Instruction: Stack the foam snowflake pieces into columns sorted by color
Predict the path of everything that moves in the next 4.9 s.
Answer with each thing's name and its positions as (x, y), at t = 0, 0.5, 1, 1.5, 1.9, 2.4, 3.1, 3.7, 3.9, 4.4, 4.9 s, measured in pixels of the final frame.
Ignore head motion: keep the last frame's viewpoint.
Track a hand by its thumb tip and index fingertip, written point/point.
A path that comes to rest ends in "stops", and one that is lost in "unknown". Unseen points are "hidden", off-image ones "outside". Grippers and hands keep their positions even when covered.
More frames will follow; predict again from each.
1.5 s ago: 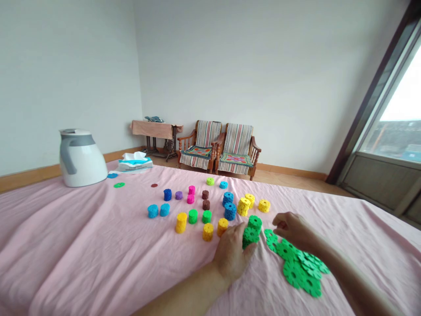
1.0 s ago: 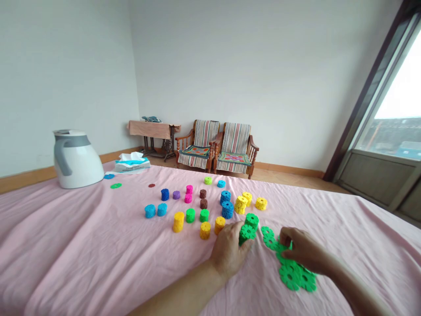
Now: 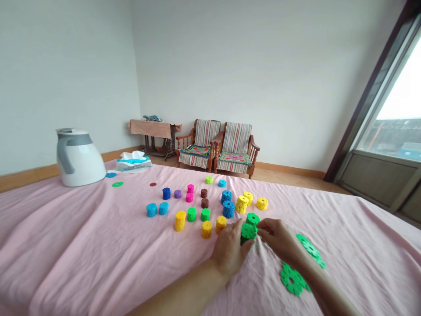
green foam snowflake piece: (271, 242) (271, 242) (271, 242) (268, 231) (248, 227) stops
left hand: (254, 240)/(251, 222) (253, 239)/(249, 218) (252, 240)/(249, 218) (252, 239)/(251, 222) (252, 238)/(250, 222) (251, 238)/(252, 227) (253, 242)/(248, 216) (247, 228)/(243, 210) (246, 231)/(247, 216) (262, 264)/(277, 255) (269, 298)/(265, 299)
right hand: (259, 229)/(257, 233) (259, 235)/(255, 243) (276, 235)/(272, 231) (269, 229)/(272, 233) (251, 223)/(256, 226) (251, 224)/(254, 228) (292, 230)/(293, 230) (289, 244)/(287, 240) (288, 242)/(286, 237) (273, 226)/(272, 229) (267, 236)/(266, 230)

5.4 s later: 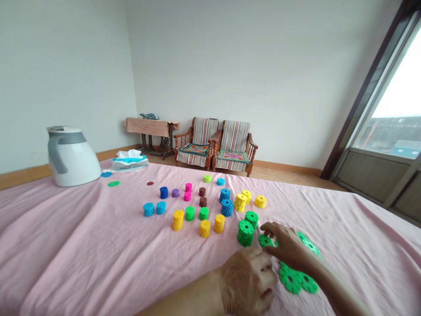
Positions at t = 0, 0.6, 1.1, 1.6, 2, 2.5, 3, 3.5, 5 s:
green foam snowflake piece: hidden (283, 242) (270, 237) (266, 240) (265, 241) (265, 241) (265, 241) (265, 241) hidden
green foam snowflake piece: hidden hidden hidden hidden (283, 241) (283, 241) (282, 240) (274, 235) (268, 239)
left hand: (276, 297)/(267, 290) (275, 297)/(269, 288) (277, 296)/(268, 289) (274, 294)/(267, 289) (242, 266)/(249, 272) (221, 258)/(232, 256) (221, 256)/(232, 256) (222, 255)/(231, 255) (255, 274)/(268, 276)
right hand: (270, 244)/(263, 233) (292, 249)/(287, 241) (269, 242)/(262, 230) (268, 243)/(261, 231) (288, 245)/(282, 236) (283, 244)/(283, 242) (281, 245)/(279, 241) (276, 229)/(277, 234) (272, 247)/(262, 233)

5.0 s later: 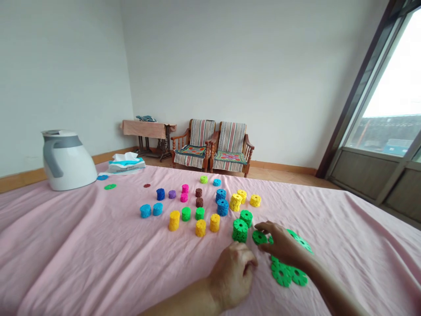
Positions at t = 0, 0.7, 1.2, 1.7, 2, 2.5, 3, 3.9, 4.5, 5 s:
short stack of green foam snowflakes: (261, 238) (260, 231) (260, 222) (263, 224) (262, 224) (261, 223) (263, 240) (215, 247) stops
left hand: (247, 269)/(260, 272) (247, 270)/(259, 273) (248, 270)/(260, 274) (256, 280)/(259, 279) (253, 279)/(259, 280) (251, 278)/(259, 280) (235, 265)/(247, 267) (201, 253)/(214, 246) (212, 254)/(217, 244) (204, 254)/(218, 242)
right hand: (265, 244)/(256, 231) (262, 236)/(260, 230) (260, 226)/(260, 221) (258, 227)/(258, 219) (269, 222)/(266, 218) (262, 228)/(256, 216) (267, 245)/(261, 241) (217, 254)/(210, 240) (232, 259)/(219, 247) (226, 257)/(216, 247)

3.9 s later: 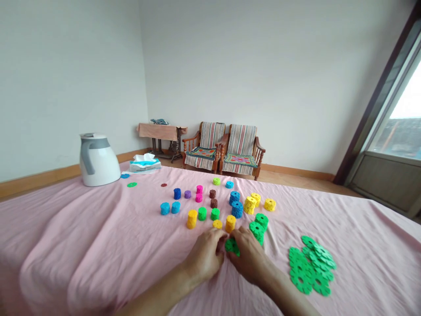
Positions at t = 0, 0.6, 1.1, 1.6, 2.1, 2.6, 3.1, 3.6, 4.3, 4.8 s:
short stack of green foam snowflakes: (232, 247) (234, 246) (236, 247) (235, 250) (238, 254) (271, 260) (279, 228) stops
green foam snowflake piece: (309, 241) (309, 241) (309, 241) (309, 241) (309, 241) (309, 241) hidden hidden (308, 239) (278, 222)
left hand: (219, 251)/(231, 245) (230, 252)/(234, 243) (222, 252)/(236, 242) (221, 250)/(238, 239) (222, 253)/(238, 241) (225, 256)/(240, 253) (248, 270)/(257, 277) (281, 278)/(286, 278) (279, 273)/(289, 276) (275, 269)/(287, 271)
right hand: (234, 253)/(227, 239) (249, 259)/(236, 247) (244, 256)/(233, 247) (237, 256)/(229, 242) (239, 260)/(231, 252) (274, 266)/(263, 259) (280, 229)/(275, 225) (291, 224)/(286, 221) (306, 242)/(309, 239) (284, 220)/(285, 222)

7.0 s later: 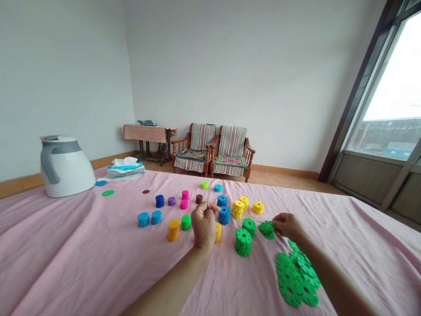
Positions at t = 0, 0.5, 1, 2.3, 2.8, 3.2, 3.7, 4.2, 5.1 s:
green foam snowflake piece: hidden (286, 264) (286, 265) (267, 225) (267, 226) (267, 227) (269, 228) (268, 227) (265, 226)
left hand: (212, 213)/(219, 212) (225, 233)/(236, 236) (232, 253)/(243, 259) stops
right hand: (273, 224)/(274, 225) (284, 236)/(285, 239) (296, 274)/(290, 263) (268, 222)/(270, 224) (274, 236)/(258, 219) (274, 238)/(260, 230) (275, 241)/(259, 224) (273, 236)/(260, 225) (262, 233)/(259, 232)

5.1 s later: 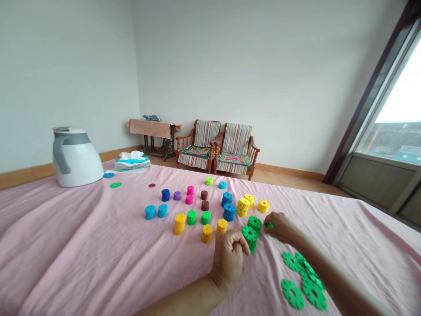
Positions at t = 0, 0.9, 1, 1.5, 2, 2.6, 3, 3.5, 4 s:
green foam snowflake piece: hidden (305, 243) (295, 229) (274, 226) (274, 227) hidden hidden hidden hidden
green foam snowflake piece: (291, 261) (291, 261) (291, 261) (291, 261) (291, 261) (276, 225) stops
green foam snowflake piece: hidden hidden hidden hidden hidden hidden (318, 264) (320, 263) (297, 235)
left hand: (236, 251)/(248, 257) (240, 241)/(248, 252) (247, 236)/(247, 236) (238, 246)/(249, 258) (238, 247)/(249, 256) (236, 251)/(248, 257) stops
right hand: (267, 231)/(264, 230) (302, 244)/(303, 239) (290, 231)/(293, 231) (276, 220)/(276, 224) (298, 262)/(290, 252) (278, 222)/(284, 228) (277, 222)/(284, 227) (332, 268)/(324, 259) (299, 235)/(304, 238)

